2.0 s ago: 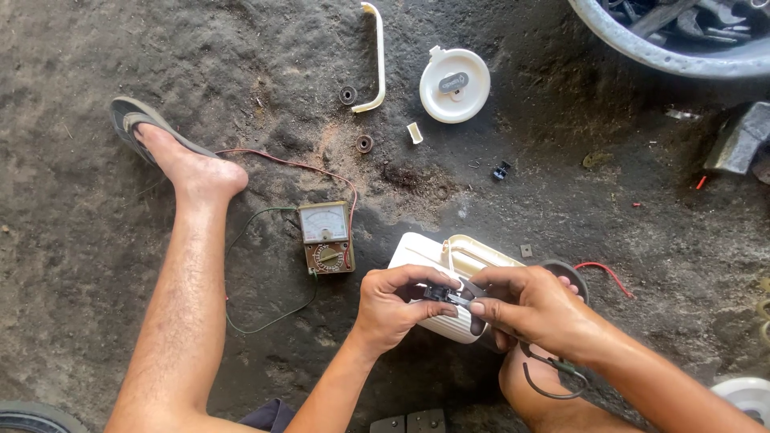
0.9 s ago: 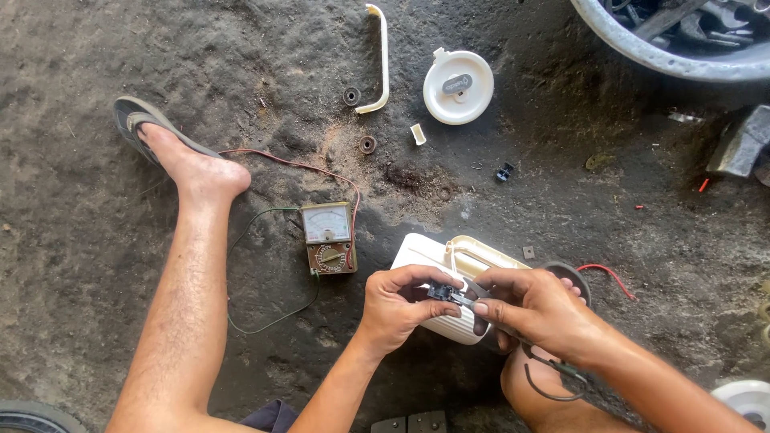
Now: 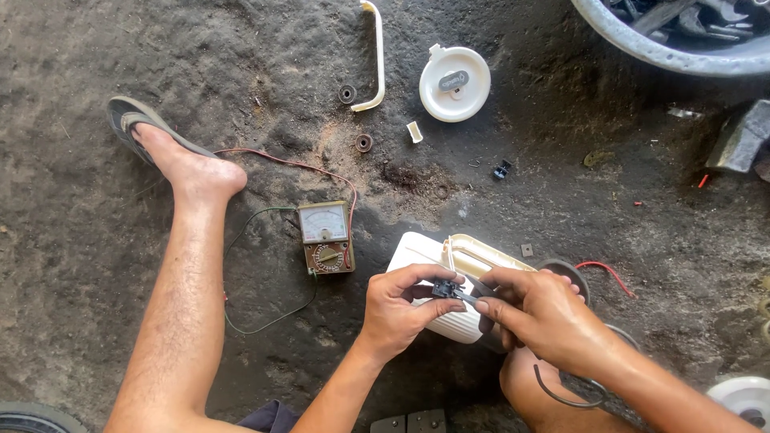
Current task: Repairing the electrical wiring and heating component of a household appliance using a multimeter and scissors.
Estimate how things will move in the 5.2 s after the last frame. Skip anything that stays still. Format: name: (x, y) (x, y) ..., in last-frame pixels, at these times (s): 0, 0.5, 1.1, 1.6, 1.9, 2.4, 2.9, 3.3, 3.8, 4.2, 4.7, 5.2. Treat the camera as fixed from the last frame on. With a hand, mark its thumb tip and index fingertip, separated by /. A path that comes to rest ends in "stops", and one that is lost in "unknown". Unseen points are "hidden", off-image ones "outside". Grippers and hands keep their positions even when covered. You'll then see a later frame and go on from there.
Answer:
small black thermostat switch: (445, 289) (440, 286) (443, 289) (444, 293) (449, 297) (458, 295) (472, 267) (471, 283) (472, 284) stops
metal scissors with green handles: (515, 327) (513, 330) (515, 333) (514, 327) (510, 316) (525, 319) (584, 333) (557, 370) (541, 370) (541, 368) (538, 367) (528, 366)
left hand: (460, 306)/(456, 276) (454, 304)/(452, 276) (452, 307)/(453, 277) (453, 312)/(455, 283) (460, 314)/(457, 287) (475, 301)/(457, 286) (473, 287)/(470, 257) (477, 311)/(466, 279) stops
right hand: (474, 306)/(473, 291) (473, 304)/(471, 302) (473, 305)/(468, 297) (475, 308)/(468, 297) (482, 310)/(483, 288) (499, 308)/(496, 293) (562, 280)/(562, 285) (535, 305)/(527, 305) (506, 307)/(491, 294) (504, 303)/(489, 285) (498, 302)/(480, 289) (497, 297)/(482, 287)

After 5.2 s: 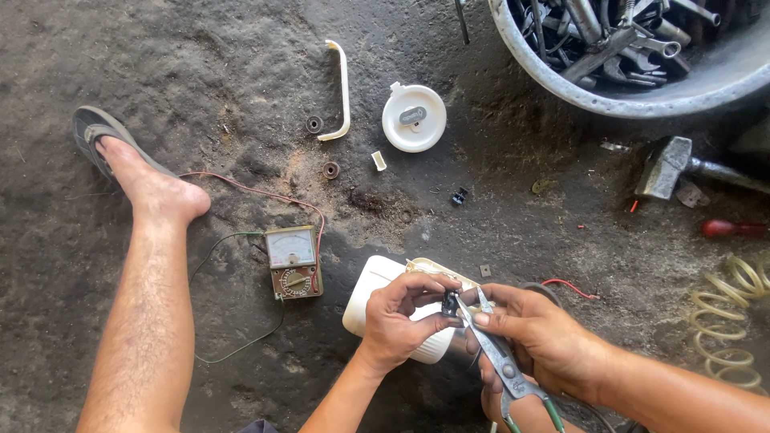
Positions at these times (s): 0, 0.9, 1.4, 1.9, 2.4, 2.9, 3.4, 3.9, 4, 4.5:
metal scissors with green handles: (508, 370) (497, 370) (494, 370) (495, 368) (503, 369) (507, 369) (507, 367) (506, 366) (511, 360) (529, 352)
left hand: (455, 322)/(442, 290) (453, 315)/(438, 282) (451, 311)/(437, 281) (454, 312)/(439, 281) (455, 315)/(444, 272) (458, 321)/(453, 285) (455, 317)/(450, 284) (455, 315)/(450, 286) (456, 315)/(451, 283) (457, 312)/(453, 275)

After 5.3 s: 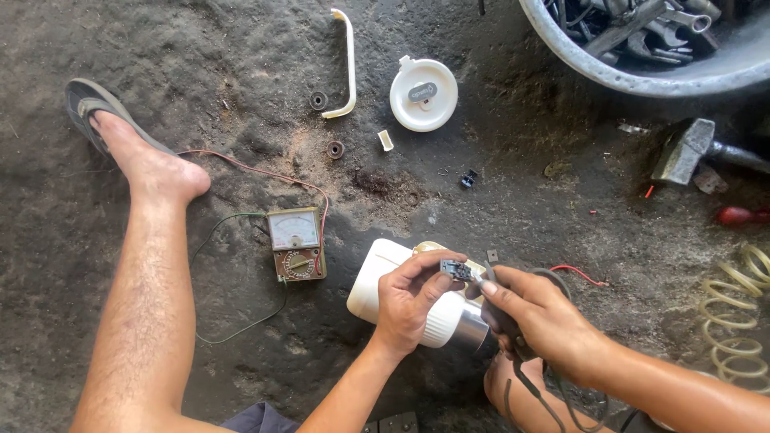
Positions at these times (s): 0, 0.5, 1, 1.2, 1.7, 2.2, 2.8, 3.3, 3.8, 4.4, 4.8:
small black thermostat switch: (455, 271) (450, 271) (449, 271) (451, 272) (454, 274) (456, 275) (456, 272) (457, 274) (458, 275) (442, 274) (432, 273)
metal scissors with green handles: (515, 338) (504, 324) (500, 316) (500, 315) (501, 319) (502, 319) (503, 317) (502, 316) (503, 317) (508, 312) (589, 272)
left hand: (451, 278)/(456, 258) (440, 269)/(456, 259) (441, 266)/(461, 270) (439, 265)/(460, 276) (444, 269)/(456, 287) (463, 297)/(464, 280) (463, 292)/(465, 274) (465, 293)/(463, 277) (465, 294)/(463, 278) (453, 293)/(457, 271) (451, 294)/(444, 271)
right hand: (484, 282)/(475, 301) (473, 290)/(467, 291) (475, 291)/(473, 289) (473, 291)/(466, 289) (472, 296)/(465, 290) (474, 296)/(470, 296) (478, 297)/(470, 292) (480, 297)/(470, 294) (480, 297)/(470, 290) (481, 283)/(472, 282) (546, 237)/(555, 234)

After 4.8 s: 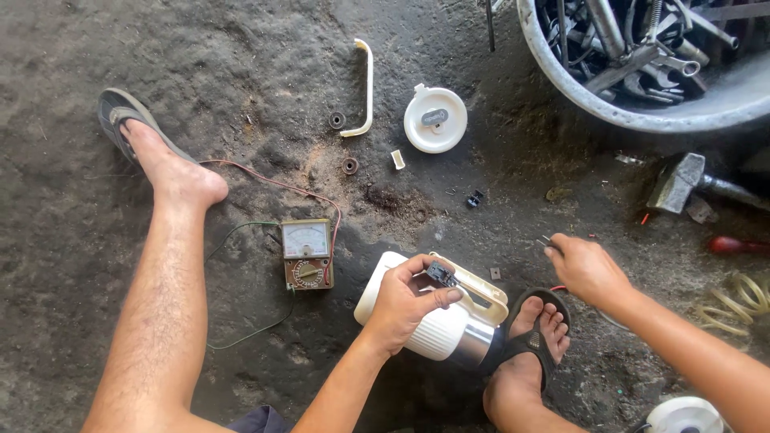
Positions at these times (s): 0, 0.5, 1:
metal scissors with green handles: (590, 283) (630, 282) (630, 282)
left hand: (458, 296)/(452, 274) (446, 296)/(446, 267) (442, 288)/(445, 262)
right hand: (548, 250)/(556, 248) (499, 226)/(492, 212) (482, 219)/(479, 201)

